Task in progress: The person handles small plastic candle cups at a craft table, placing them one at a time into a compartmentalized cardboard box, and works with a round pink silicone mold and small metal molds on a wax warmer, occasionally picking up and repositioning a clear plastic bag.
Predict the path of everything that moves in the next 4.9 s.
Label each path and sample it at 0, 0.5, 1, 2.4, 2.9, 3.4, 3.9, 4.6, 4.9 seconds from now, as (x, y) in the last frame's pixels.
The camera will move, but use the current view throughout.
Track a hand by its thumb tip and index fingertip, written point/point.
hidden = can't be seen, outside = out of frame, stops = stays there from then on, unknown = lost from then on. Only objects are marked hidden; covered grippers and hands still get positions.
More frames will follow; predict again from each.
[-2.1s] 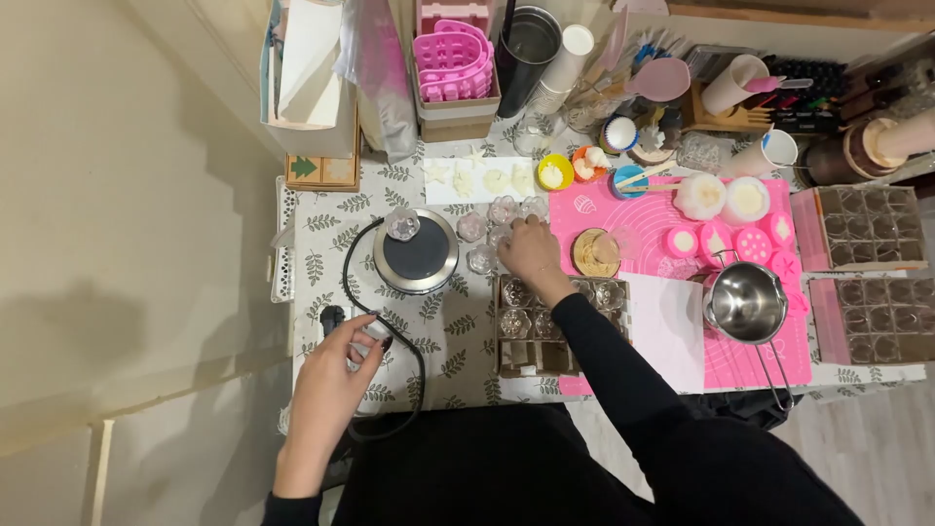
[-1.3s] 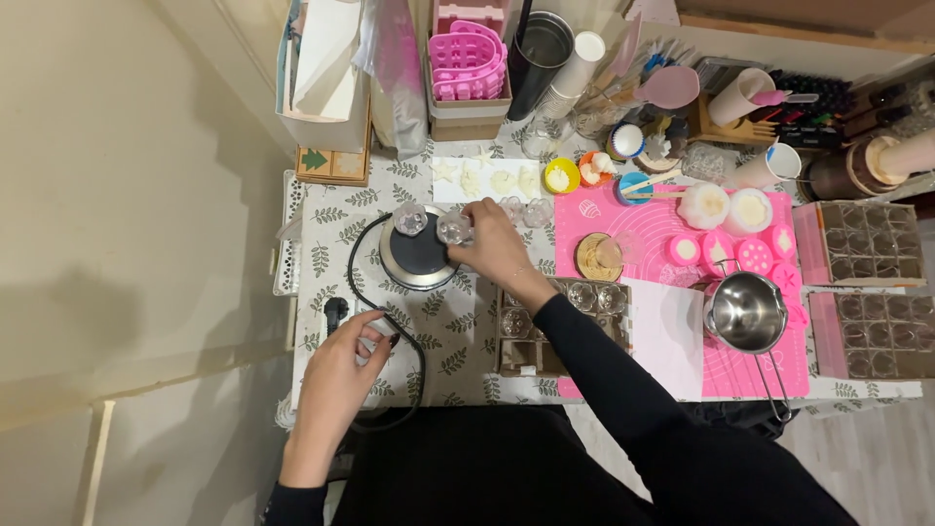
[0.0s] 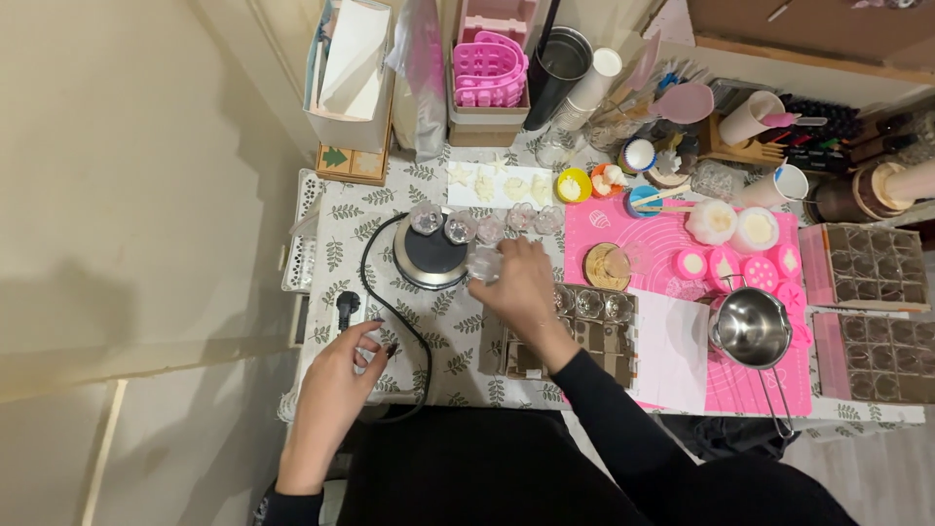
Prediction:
clear flower-shaped candle cup: (484, 263) (430, 251) stops
left hand: (383, 353)/(378, 321) (391, 349)/(384, 318) (401, 333)/(395, 305) (561, 298)/(555, 246) (568, 277)/(548, 230) (553, 284)/(529, 242) (558, 286)/(532, 243) (583, 281)/(574, 236) (512, 259)/(504, 216)
right hand: (477, 281)/(503, 252) (424, 272)/(445, 244) (438, 268)/(455, 232) (590, 287)/(598, 274) (632, 183)/(631, 172) (624, 180)/(622, 169) (639, 171)/(637, 162) (648, 218)/(631, 211) (634, 233)/(623, 227)

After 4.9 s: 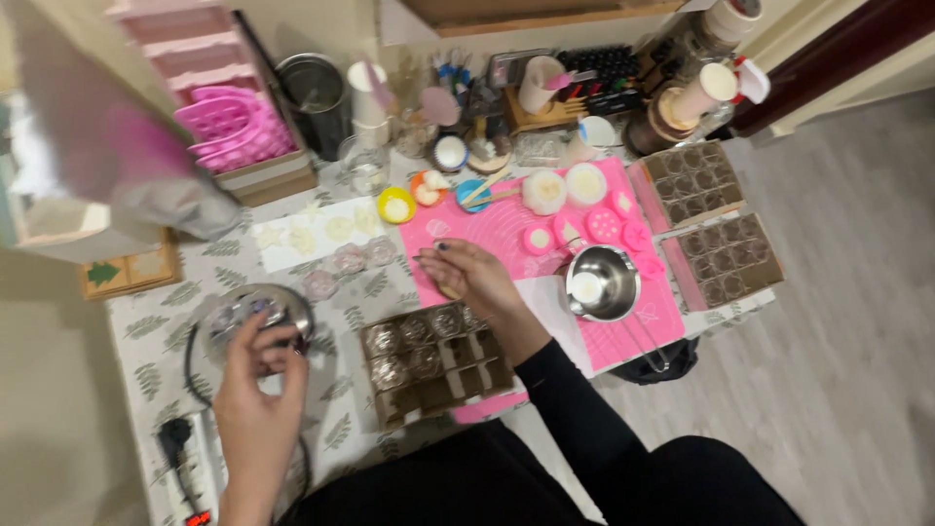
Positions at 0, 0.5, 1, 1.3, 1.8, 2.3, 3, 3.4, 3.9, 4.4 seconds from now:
left hand: (293, 355)/(263, 313) (69, 465)/outside (84, 456)/outside (95, 435)/(24, 412) (151, 357)/(79, 334) (99, 364)/(32, 347) (141, 371)/(120, 341) (108, 387)/outside (131, 392)/(131, 372) (246, 374)/(209, 346)
right hand: (450, 250)/(440, 244) (330, 276)/(327, 271) (253, 333)/(239, 326) (372, 247)/(377, 226) (408, 214)/(409, 197) (385, 205)/(388, 197) (374, 232)/(381, 238) (381, 275)/(386, 269) (418, 279)/(421, 275) (457, 361)/(463, 343)

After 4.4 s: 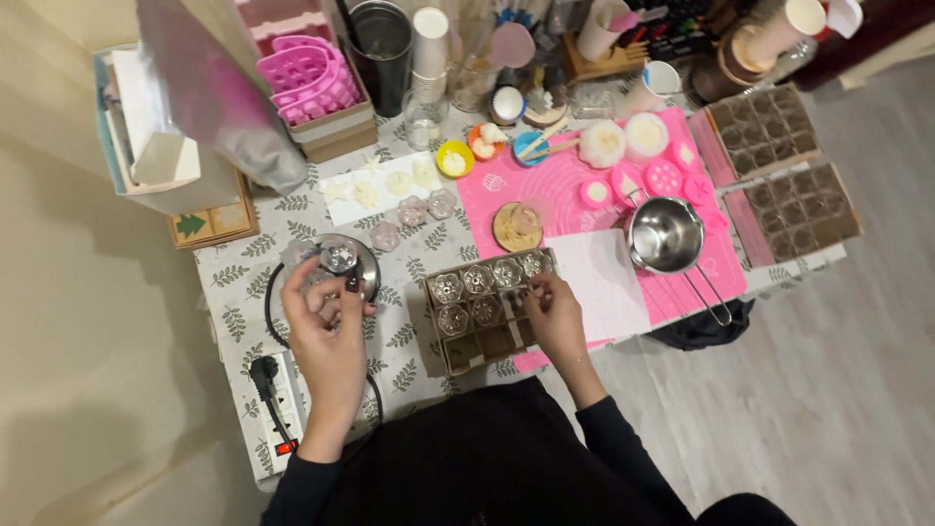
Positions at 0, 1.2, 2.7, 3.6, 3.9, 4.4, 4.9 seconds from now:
steel melting pot with wire handle: (665, 235) (665, 235) (660, 227) (807, 216) (810, 226) (840, 224) (794, 224)
round wooden coaster: hidden hidden hidden (653, 231) (654, 233) (711, 265) (717, 256)
left hand: (354, 287)/(320, 261) (432, 337)/(431, 313) (685, 207)/(675, 184) (678, 232)/(665, 193) (704, 247)/(681, 195) (751, 283)/(752, 222) (645, 226)/(641, 209)
right hand: (530, 296)/(535, 280) (522, 353)/(526, 325) (706, 281)/(703, 275) (832, 274)/(823, 273) (830, 282)/(823, 281) (855, 278)/(846, 278) (824, 282)/(816, 276)

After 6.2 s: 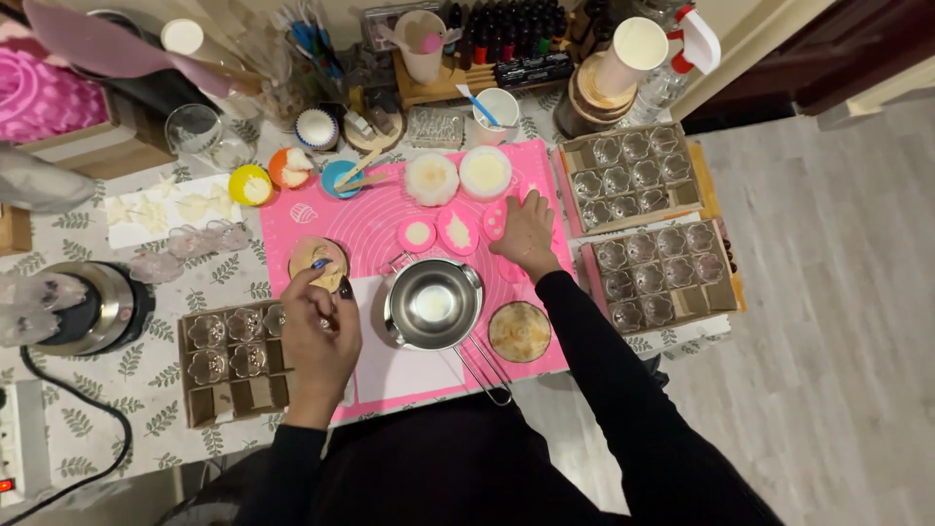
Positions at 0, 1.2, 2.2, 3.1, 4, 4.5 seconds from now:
round pink multi-cavity silicone mold: (500, 219) (23, 389) outside outside outside outside
left hand: (346, 299)/(319, 275) (13, 358)/(55, 327) outside outside outside outside
right hand: (493, 251)/(511, 204) (120, 360)/(120, 334) outside outside outside outside

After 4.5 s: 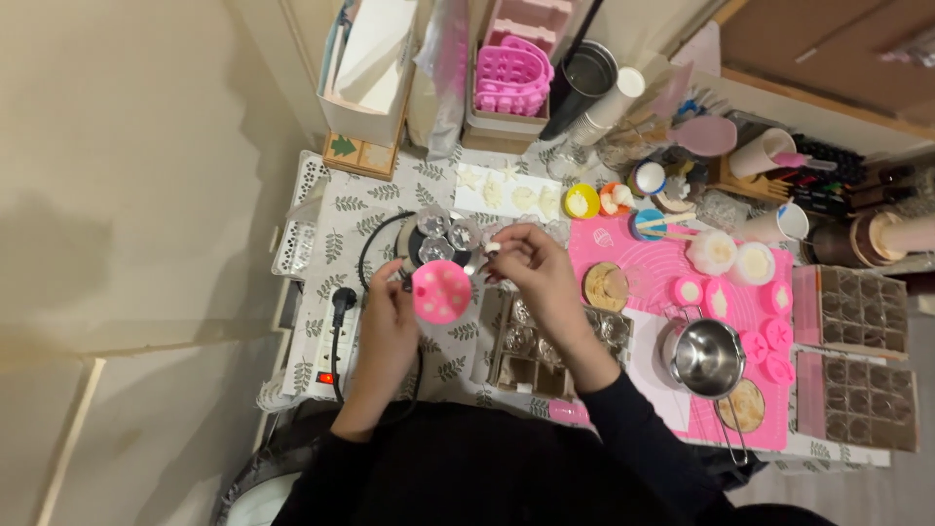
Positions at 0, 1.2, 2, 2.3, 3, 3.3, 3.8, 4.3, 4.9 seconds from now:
round pink multi-cavity silicone mold: (441, 292) (439, 268) (454, 294) (445, 305) (451, 304) (446, 305) (432, 290) (381, 285) (443, 278)
small white wax piece: (492, 247) (432, 224) stops
small white wax piece: hidden hidden (444, 275) (442, 278) (437, 285) (450, 274) (472, 256) (432, 260) (432, 260)
left hand: (407, 291)/(397, 266) (413, 262)/(416, 249) (430, 283)/(429, 258) (421, 298)/(417, 275) (425, 290)/(425, 267) (425, 290)/(421, 261) (404, 280)/(394, 260) (352, 284)/(342, 264) (416, 276)/(402, 246)
right hand: (497, 264)/(494, 247) (467, 271)/(449, 244) (457, 290)/(446, 264) (441, 302)/(438, 285) (439, 294)/(440, 273) (448, 294)/(445, 276) (470, 269)/(466, 246) (470, 254)/(460, 237) (472, 279)/(459, 247)

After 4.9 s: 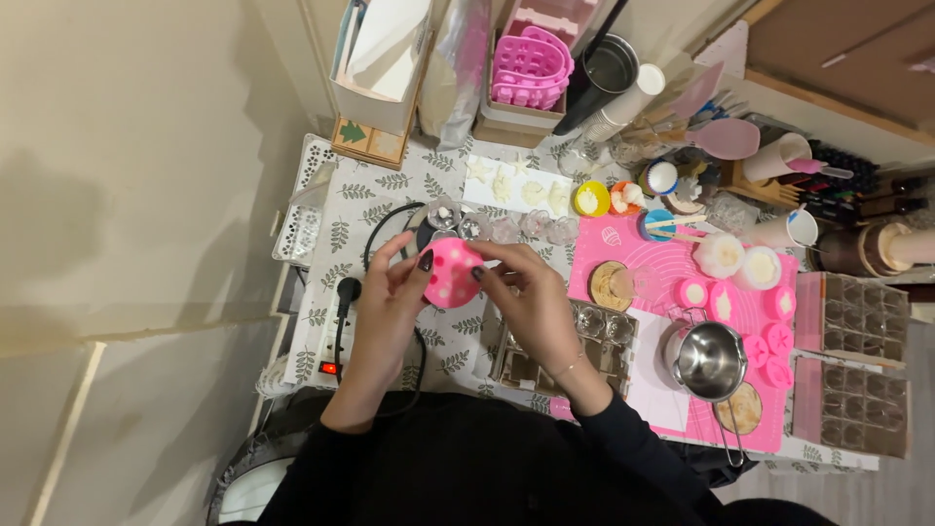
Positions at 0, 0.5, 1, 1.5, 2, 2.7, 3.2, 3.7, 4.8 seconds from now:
round pink multi-cavity silicone mold: (451, 273) (464, 288) (458, 302) (448, 312) (446, 308) (396, 278) (395, 273) (456, 306) (775, 335)
small white wax piece: hidden (469, 277) (469, 277) hidden hidden (475, 233) (461, 236) stops
left hand: (423, 270)/(409, 237) (440, 281)/(431, 254) (440, 295)/(441, 270) (429, 304)/(416, 272) (428, 298)/(412, 267) (375, 275)/(355, 250) (373, 267)/(354, 245) (423, 302)/(420, 278) (663, 326)/(671, 323)
right hand: (481, 277)/(470, 243) (474, 285)/(472, 253) (468, 300)/(463, 272) (457, 305)/(458, 285) (457, 298)/(462, 283) (477, 238)/(481, 224) (520, 234)/(519, 222) (511, 313)/(486, 300) (791, 357)/(794, 345)

